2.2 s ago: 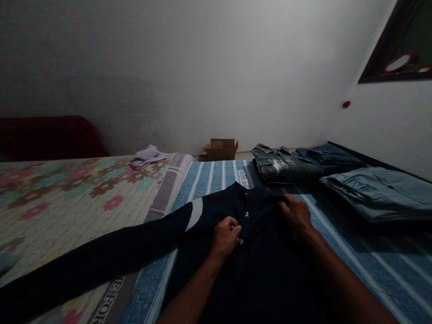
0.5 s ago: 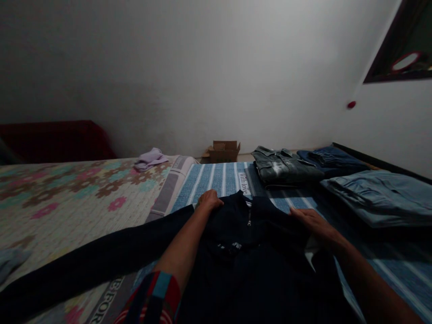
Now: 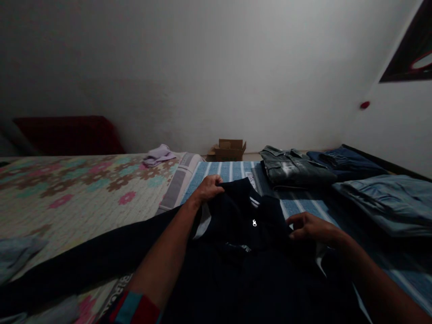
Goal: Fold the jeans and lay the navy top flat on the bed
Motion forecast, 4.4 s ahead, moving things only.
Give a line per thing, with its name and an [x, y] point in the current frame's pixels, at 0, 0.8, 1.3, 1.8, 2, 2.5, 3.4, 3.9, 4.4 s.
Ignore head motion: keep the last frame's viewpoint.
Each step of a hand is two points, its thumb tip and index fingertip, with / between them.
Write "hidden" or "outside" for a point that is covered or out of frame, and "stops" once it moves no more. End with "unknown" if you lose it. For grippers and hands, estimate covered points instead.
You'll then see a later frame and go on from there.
navy half-zip top: [246, 272] [244, 284] [248, 268] [245, 253] [242, 246] [233, 250] [230, 262] [237, 263] [235, 265]
left hand: [221, 190]/[221, 188] [218, 212]/[223, 209] [216, 185]/[219, 183] [219, 168]/[213, 178] [217, 159]/[213, 166] [218, 188]/[217, 189] [194, 232]/[185, 246] [193, 240]/[185, 253] [185, 244]/[184, 246]
right hand: [292, 239]/[285, 231] [281, 250]/[272, 243] [294, 187]/[297, 185] [286, 169]/[286, 168] [281, 161]/[279, 161] [269, 186]/[269, 185] [320, 206]/[320, 203] [317, 221]/[325, 220] [371, 219]/[361, 201]

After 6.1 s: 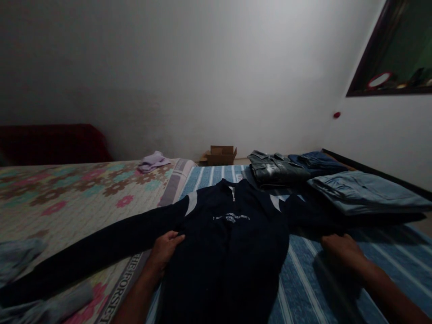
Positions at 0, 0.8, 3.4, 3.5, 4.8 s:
navy half-zip top: [228, 246] [226, 242] [232, 244] [232, 245] [237, 253]
left hand: [186, 235]/[184, 238] [183, 232]/[181, 230] [186, 236]/[182, 236] [187, 241]/[183, 240] [172, 292]/[156, 275]
right hand: [327, 248]/[322, 255] [278, 232]/[275, 232] [281, 214]/[276, 216] [280, 229]/[272, 231] [298, 293]/[303, 273]

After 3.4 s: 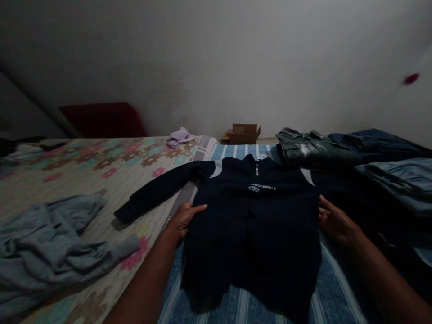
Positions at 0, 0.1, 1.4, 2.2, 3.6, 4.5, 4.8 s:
navy half-zip top: [253, 221] [253, 222] [260, 234] [259, 242] [255, 241] [257, 251] [257, 251]
left hand: [209, 208]/[206, 207] [210, 213]/[206, 211] [199, 255]/[184, 237] [187, 285]/[180, 265] [153, 323]/[169, 265] unknown
right hand: [312, 198]/[304, 200] [310, 214]/[299, 215] [331, 285]/[332, 263] [332, 306]/[327, 277] [332, 306]/[332, 278] [350, 310]/[355, 272] [278, 286]/[276, 253]

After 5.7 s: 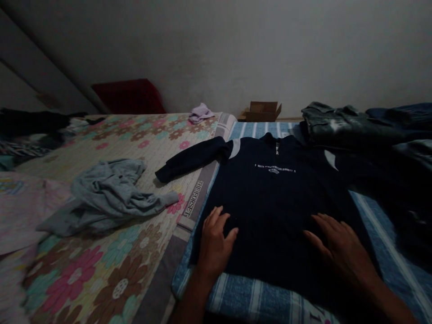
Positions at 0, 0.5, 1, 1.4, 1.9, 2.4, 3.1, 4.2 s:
left hand: [233, 228]/[231, 215] [235, 224]/[236, 216] [225, 223]/[232, 219] [221, 221]/[226, 217] [216, 215]/[216, 212] [220, 217]/[219, 214] stops
right hand: [307, 234]/[310, 219] [254, 232]/[245, 234] [241, 221]/[238, 225] [241, 220]/[238, 224] [223, 259]/[223, 269] unknown

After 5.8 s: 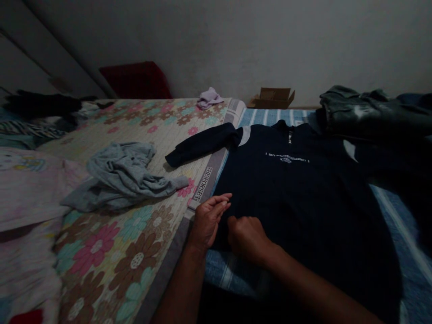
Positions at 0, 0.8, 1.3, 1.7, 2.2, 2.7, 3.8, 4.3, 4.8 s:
right hand: [233, 232]/[231, 233] [234, 237]/[231, 239] [233, 232]/[231, 233] [228, 282]/[228, 287] [235, 229]/[233, 230] [241, 229]/[237, 236] unknown

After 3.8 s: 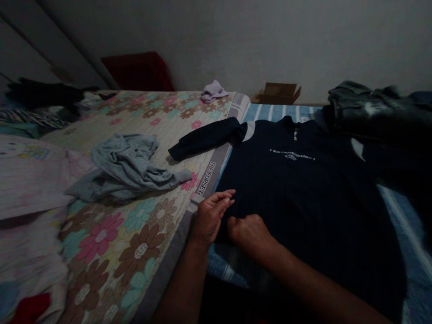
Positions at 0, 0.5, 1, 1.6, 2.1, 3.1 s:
left hand: [231, 199]/[232, 197] [231, 199]/[232, 196] [235, 195]/[237, 195] [239, 173]/[241, 171] [238, 173]/[240, 175] [237, 172]/[238, 175]

